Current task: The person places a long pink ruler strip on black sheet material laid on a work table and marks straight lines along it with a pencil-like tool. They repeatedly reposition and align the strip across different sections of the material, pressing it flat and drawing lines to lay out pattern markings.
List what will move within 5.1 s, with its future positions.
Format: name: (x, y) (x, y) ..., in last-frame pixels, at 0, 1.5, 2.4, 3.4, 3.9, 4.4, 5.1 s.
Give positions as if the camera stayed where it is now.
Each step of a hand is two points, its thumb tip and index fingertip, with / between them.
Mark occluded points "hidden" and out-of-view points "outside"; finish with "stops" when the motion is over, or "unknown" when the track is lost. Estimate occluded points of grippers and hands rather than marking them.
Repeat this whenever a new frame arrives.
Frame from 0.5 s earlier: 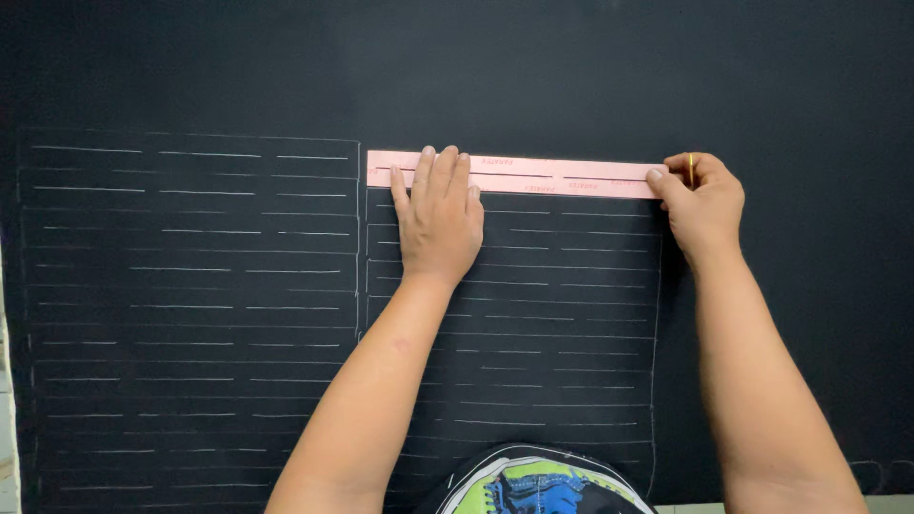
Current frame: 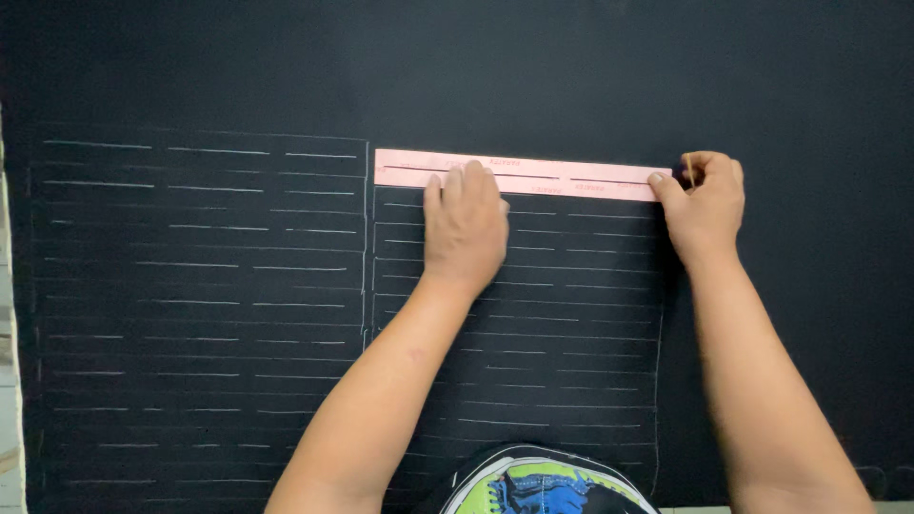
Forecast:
thin yellow marking pencil: (690, 171) hidden (690, 200) (614, 167) (502, 168) (412, 161) (566, 324)
left hand: (504, 210)/(489, 169) (527, 216)/(514, 174) (520, 221)/(513, 181) (517, 225)/(513, 188) (522, 223)/(512, 189) (515, 224)/(507, 180) (511, 220)/(504, 194)
right hand: (656, 172)/(683, 162) (497, 149)/(493, 145) (702, 190)/(697, 192) (594, 162)/(597, 159) (494, 172)/(496, 166) (406, 162)/(403, 155) (553, 290)/(538, 275)

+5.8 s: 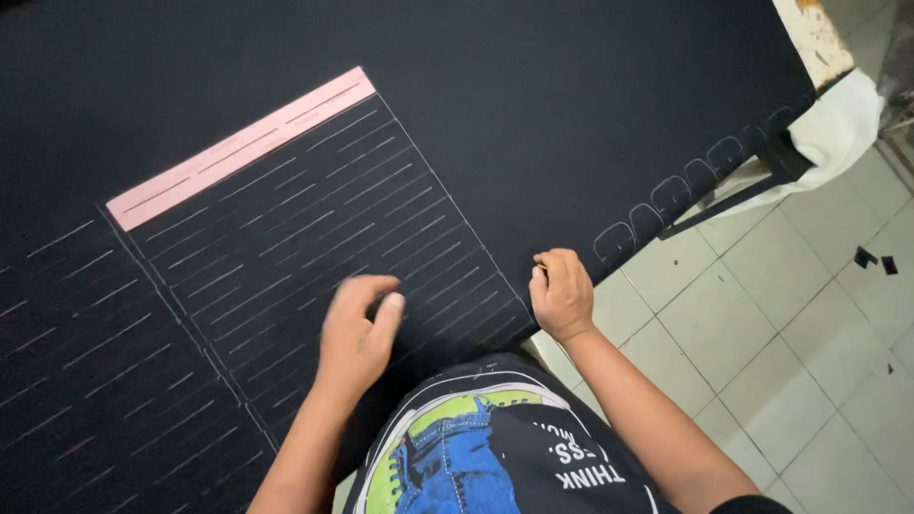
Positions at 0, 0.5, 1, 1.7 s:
thin yellow marking pencil: (543, 266) (533, 243) (532, 244) (530, 250)

